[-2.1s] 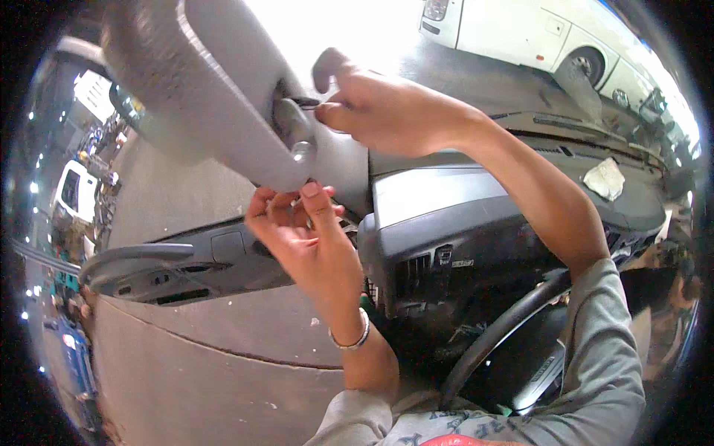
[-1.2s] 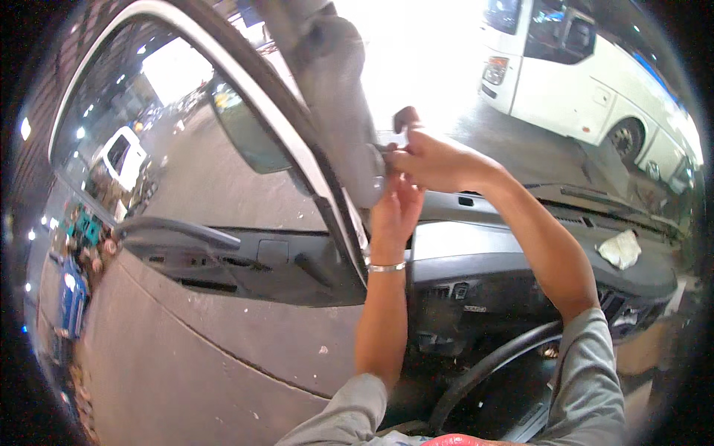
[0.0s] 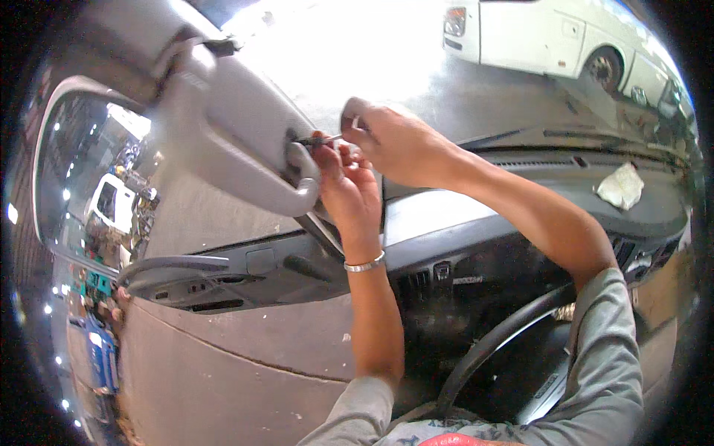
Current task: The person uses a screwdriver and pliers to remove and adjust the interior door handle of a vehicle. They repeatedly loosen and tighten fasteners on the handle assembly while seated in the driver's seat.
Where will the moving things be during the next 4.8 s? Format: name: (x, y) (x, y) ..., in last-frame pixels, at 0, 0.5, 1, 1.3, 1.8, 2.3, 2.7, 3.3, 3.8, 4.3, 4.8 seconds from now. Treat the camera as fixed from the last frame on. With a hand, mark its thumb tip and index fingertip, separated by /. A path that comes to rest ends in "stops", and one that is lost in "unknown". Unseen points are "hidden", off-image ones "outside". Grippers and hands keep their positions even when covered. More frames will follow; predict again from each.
L-shaped metal hex key: (332, 138) hidden hidden hidden (308, 156) (332, 148) (334, 154) (328, 150) (330, 150) (330, 149) (342, 145)
left hand: (324, 147)/(321, 136) (336, 165)/(313, 141) (319, 161)/(319, 134) (326, 159)/(321, 140) (310, 164)/(319, 140) (314, 151)/(313, 139) (305, 153)/(305, 139) (312, 151)/(322, 138) (310, 151)/(310, 134) (304, 152)/(309, 139) (314, 150)/(319, 135)
right hand: (348, 139)/(351, 132) (328, 159)/(335, 142) (328, 159)/(332, 143) (317, 151)/(328, 153) (322, 151)/(332, 164) (356, 158)/(340, 134) (340, 135)/(335, 154) (333, 144)/(333, 165) (345, 161)/(348, 142) (350, 155)/(346, 145) (346, 159)/(347, 145)

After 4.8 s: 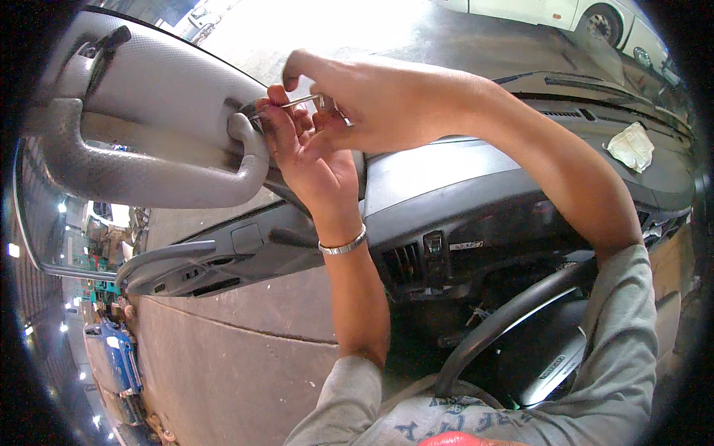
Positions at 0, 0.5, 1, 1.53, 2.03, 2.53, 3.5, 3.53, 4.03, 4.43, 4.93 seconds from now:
L-shaped metal hex key: (299, 101) (293, 105) (294, 102) (299, 96) (279, 103) (323, 74) (322, 109) (324, 109) (324, 102) (322, 107) (312, 109)
left hand: (267, 113)/(273, 95) (250, 121)/(257, 101) (265, 113)/(264, 94) (250, 115)/(259, 98) (254, 115)/(268, 93) (306, 90)/(298, 77) (296, 109)/(300, 99) (298, 110)/(301, 100) (304, 106)/(300, 97) (294, 109)/(289, 92) (295, 113)/(285, 96)
right hand: (302, 118)/(304, 101) (282, 105)/(295, 102) (288, 112)/(302, 110) (289, 105)/(299, 116) (284, 97)/(297, 124) (337, 68)/(324, 64) (338, 143)/(314, 109) (340, 138)/(313, 108) (314, 101)/(319, 105) (329, 104)/(334, 122) (315, 104)/(321, 102)

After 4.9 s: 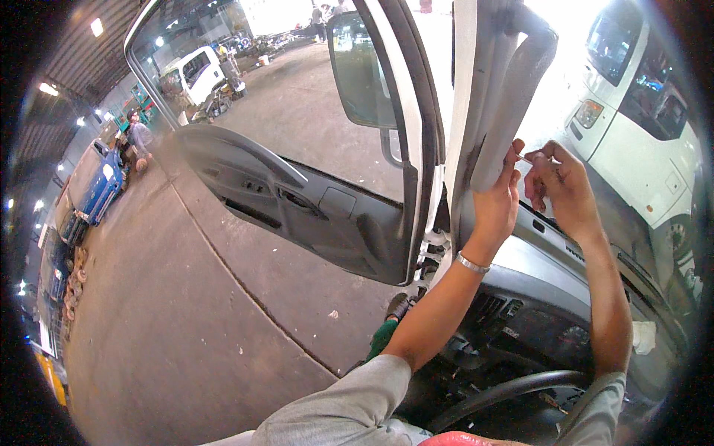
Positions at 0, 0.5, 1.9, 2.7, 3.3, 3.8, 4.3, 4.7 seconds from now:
L-shaped metal hex key: (524, 159) (530, 161) (531, 162) (530, 161) (527, 157) (513, 156) (511, 154) (510, 152)
left hand: (514, 152)/(510, 135) (518, 152)/(515, 138) (518, 149)/(517, 145) (511, 147)/(510, 142) (511, 152)/(510, 141) (496, 145)/(500, 134) stops
right hand: (535, 159)/(530, 160) (531, 173)/(532, 170) (531, 175)/(536, 168) (536, 156)/(534, 172) (535, 166)/(529, 178) (522, 152)/(523, 187) (513, 139)/(505, 163) (529, 176)/(529, 152)

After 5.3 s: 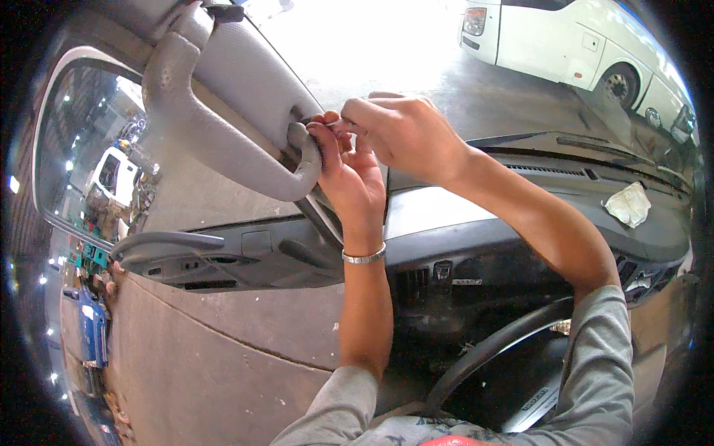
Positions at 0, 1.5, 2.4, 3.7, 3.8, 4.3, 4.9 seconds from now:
L-shaped metal hex key: (336, 124) hidden hidden (259, 14) outside outside outside
left hand: (311, 131)/(323, 116) (339, 112)/(343, 100) (306, 56)/(258, 14) (239, 17)/outside (249, 9)/outside (328, 0)/outside unknown
right hand: (358, 129)/(360, 123) (352, 119)/(363, 123) (266, 23)/(270, 17) outside/(293, 10) outside outside outside

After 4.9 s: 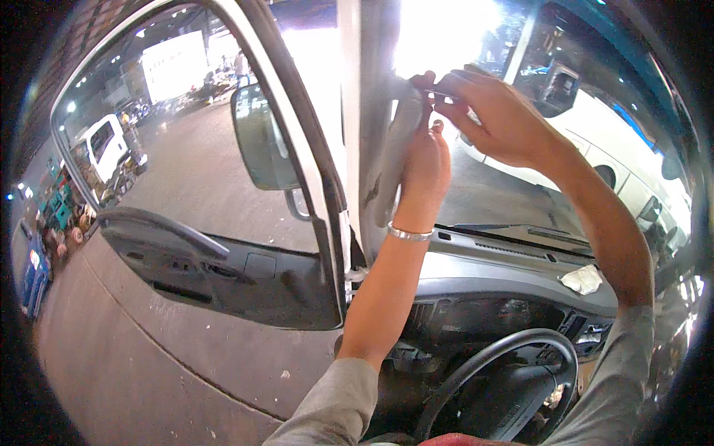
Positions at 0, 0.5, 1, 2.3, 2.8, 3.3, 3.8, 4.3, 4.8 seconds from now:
L-shaped metal hex key: (440, 95) (444, 87) (439, 92) (447, 92) (446, 96) (449, 98) (450, 94) (444, 96) (457, 96)
right hand: (449, 108)/(446, 106) (445, 95)/(461, 110) (465, 124)/(449, 88) (463, 109)/(463, 102) (461, 122)/(457, 91) (459, 99)/(451, 113) (462, 102)/(458, 99) (462, 121)/(451, 91) (459, 95)/(458, 114)

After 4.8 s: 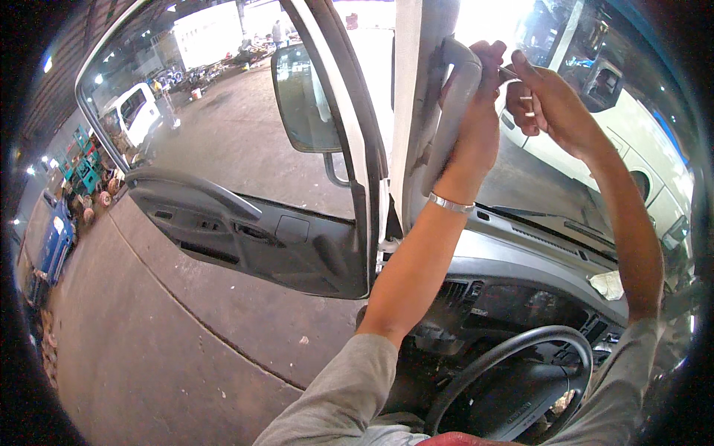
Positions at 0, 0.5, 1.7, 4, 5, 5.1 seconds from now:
L-shaped metal hex key: (508, 71) (502, 80) (489, 72) (486, 64) (498, 76) (499, 73)
left hand: (495, 79)/(486, 74) (495, 81)/(484, 78) (480, 93)/(462, 94) (476, 78)/(460, 45) (494, 86)/(473, 61) (496, 86)/(475, 61)
right hand: (511, 69)/(508, 90) (509, 86)/(506, 98) (504, 83)/(497, 94) (481, 66)/(468, 86) (509, 91)/(503, 96) (513, 89)/(501, 98)

